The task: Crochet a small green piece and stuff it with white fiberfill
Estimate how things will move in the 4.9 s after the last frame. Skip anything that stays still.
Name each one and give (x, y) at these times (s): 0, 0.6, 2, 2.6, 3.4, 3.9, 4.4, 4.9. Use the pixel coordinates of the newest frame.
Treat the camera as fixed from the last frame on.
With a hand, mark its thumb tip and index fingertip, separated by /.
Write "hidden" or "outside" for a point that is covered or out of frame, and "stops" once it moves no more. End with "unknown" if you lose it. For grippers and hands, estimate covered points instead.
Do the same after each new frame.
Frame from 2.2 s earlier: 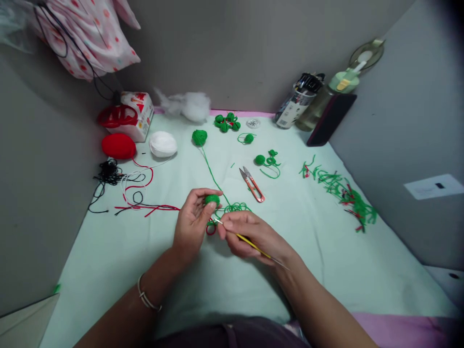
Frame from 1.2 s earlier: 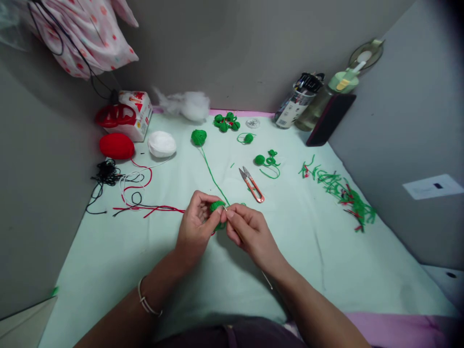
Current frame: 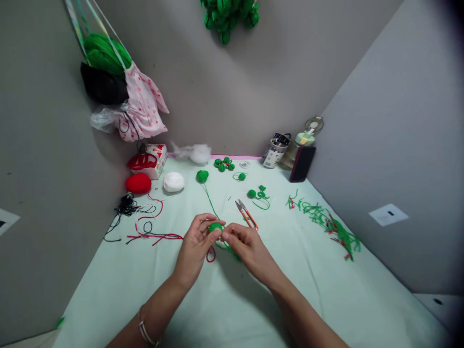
small green crochet piece: (215, 229) (214, 231) (221, 185) (230, 191) (230, 193) (183, 174) (181, 174) (204, 184)
loose tangle of green yarn: (233, 251) (228, 255) (227, 211) (230, 212) (226, 212) (257, 225) (283, 236) (274, 225)
left hand: (223, 226)/(216, 222) (221, 228)/(215, 226) (225, 194)/(225, 179) (234, 198)/(236, 186) (233, 199)/(239, 190) (189, 178)/(189, 171) (185, 179)/(183, 172) (205, 190)/(211, 182)
right hand: (219, 231)/(226, 245) (214, 236)/(222, 248) (239, 174)/(238, 182) (244, 172)/(245, 185) (246, 173)/(248, 188) unknown

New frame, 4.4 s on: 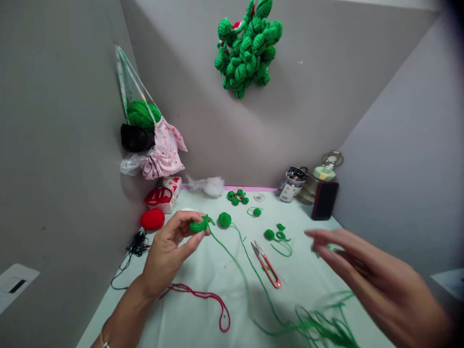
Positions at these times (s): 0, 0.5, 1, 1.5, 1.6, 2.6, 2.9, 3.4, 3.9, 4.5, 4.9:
small green crochet piece: (199, 225) (222, 239) (220, 236) (230, 243) (233, 244) (238, 251) (238, 251) (240, 253) (239, 255) (239, 255) (236, 252)
yellow-handled crochet hook: hidden hidden hidden (300, 238) (303, 239) (305, 247) (307, 247) (306, 248) (309, 252) (306, 250) (296, 252)
loose tangle of green yarn: (325, 327) (314, 316) (299, 303) stops
left hand: (202, 231)/(201, 223) (223, 245)/(230, 238) (221, 243)/(223, 236) (230, 245)/(231, 241) (232, 245)/(233, 242) (236, 246)/(240, 247) (235, 245)/(241, 246) (234, 247)/(242, 246) (235, 249)/(245, 247) (234, 248)/(249, 248) (231, 247)/(244, 244)
right hand: (330, 262)/(326, 243) (243, 262)/(239, 281) (270, 249)/(253, 262) (318, 229)/(293, 239) (294, 235)/(288, 236) (280, 239)/(272, 241) (282, 238)/(272, 241) (278, 239)/(270, 241) (278, 244)/(271, 245) (276, 244)/(268, 247) (273, 248)/(265, 246)

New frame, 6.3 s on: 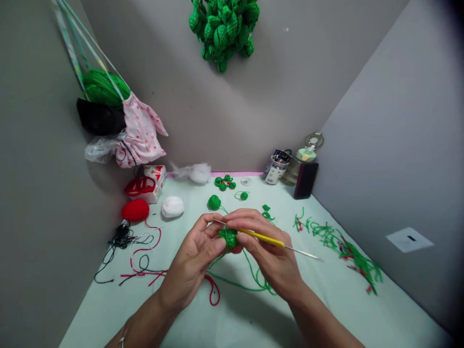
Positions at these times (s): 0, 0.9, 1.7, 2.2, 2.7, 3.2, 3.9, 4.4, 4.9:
small green crochet piece: (228, 237) (223, 258) (227, 250) (224, 247) (218, 248) (227, 248) (227, 250) (229, 254) (224, 241)
yellow-handled crochet hook: (265, 239) (256, 235) (270, 309) (290, 253) (288, 227) (274, 236) (278, 216) (290, 238) (267, 313)
left hand: (227, 233)/(227, 221) (178, 276)/(191, 273) (234, 255)/(216, 201) (221, 246)/(217, 199) (212, 241)/(221, 200) (240, 257)/(215, 198) (236, 257)/(224, 202) (239, 261)/(232, 210) (226, 239)/(213, 210)
right hand: (238, 233)/(228, 226) (234, 242)/(225, 241) (237, 264)/(230, 254) (253, 243)/(242, 241) (268, 227)/(259, 227) (247, 235)/(236, 234) (264, 221)/(253, 232) (257, 246)/(242, 254) (234, 262)/(227, 261)

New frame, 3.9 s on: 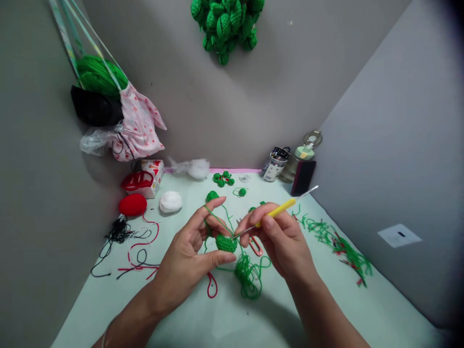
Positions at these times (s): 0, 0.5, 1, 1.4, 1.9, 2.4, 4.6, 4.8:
small green crochet piece: (226, 244) (228, 247) (224, 235) (227, 248) (230, 243) (229, 246) (240, 279) (238, 260)
yellow-handled crochet hook: (278, 210) (289, 231) (266, 302) (268, 320) (301, 267) (292, 241) (338, 274) (356, 327)
left hand: (236, 250)/(224, 196) (239, 254)/(231, 204) (226, 232)/(213, 204) (229, 241)/(230, 201) (229, 240)/(231, 204) (231, 242)/(227, 200) (206, 341)/(208, 293) (223, 242)/(232, 215)
right hand: (265, 215)/(253, 225) (257, 239)/(242, 246) (234, 255)/(227, 253) (233, 273)/(220, 282) (263, 252)/(248, 248) (258, 240)/(248, 234) (284, 277)/(260, 279) (277, 283)/(253, 271)

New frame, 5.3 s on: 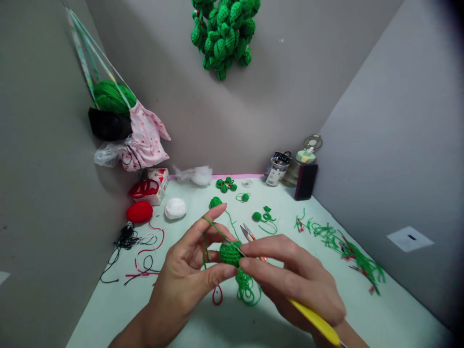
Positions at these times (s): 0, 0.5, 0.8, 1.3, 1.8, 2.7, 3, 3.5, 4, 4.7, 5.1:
small green crochet piece: (231, 254) (235, 265) (233, 262) (223, 262) (228, 260) (225, 249) (225, 252) (228, 252) (232, 252) (233, 253) (232, 247)
yellow-handled crochet hook: (310, 315) (319, 310) (311, 264) (294, 240) (282, 227) (290, 226) (291, 228) (283, 221) (287, 235) (278, 236) (279, 235)
left hand: (235, 263)/(222, 207) (239, 273)/(238, 212) (235, 267)/(236, 209) (223, 270)/(235, 216) (227, 264)/(232, 215) (222, 248)/(236, 221) (221, 252)/(238, 224) (224, 248)/(238, 216) (230, 253)/(236, 213) (244, 260)/(229, 205) (234, 241)/(231, 206)
right hand: (253, 274)/(236, 262) (266, 281)/(248, 267) (265, 261)/(254, 255) (265, 247)/(254, 248) (263, 235)/(253, 244) (267, 230)/(258, 232) (268, 231)/(259, 234) (263, 224)/(256, 231) (259, 237)/(250, 239) (250, 248)/(243, 245) (247, 242)/(241, 240)

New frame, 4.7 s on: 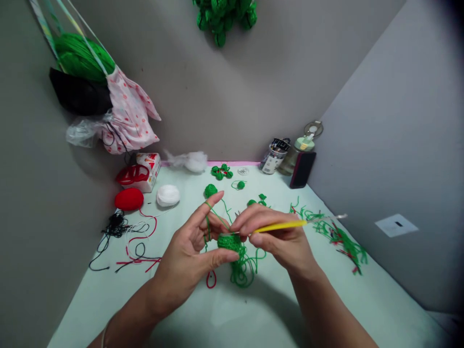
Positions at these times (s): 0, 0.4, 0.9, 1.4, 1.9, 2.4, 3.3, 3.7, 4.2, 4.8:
small green crochet piece: (229, 244) (228, 237) (232, 245) (226, 236) (227, 241) (228, 246) (232, 241) (227, 240) (229, 233) (223, 235)
yellow-handled crochet hook: (280, 226) (281, 225) (283, 226) (272, 225) (274, 215) (282, 217) (265, 308) (308, 244) (280, 252) (296, 219)
left hand: (241, 250)/(225, 192) (231, 232)/(227, 194) (237, 243)/(235, 202) (234, 241)/(214, 183) (234, 246)/(223, 192) (236, 252)/(228, 197) (234, 235)/(226, 200) (234, 248)/(225, 194) (234, 235)/(223, 193) (222, 229)/(228, 201)
right hand: (248, 239)/(240, 237) (245, 233)/(238, 231) (254, 230)/(248, 227) (241, 232)/(235, 227) (254, 220)/(245, 223) (259, 229)/(249, 238) (234, 248)/(219, 257) (256, 239)/(244, 240) (240, 235)/(228, 228) (269, 217)/(257, 218)

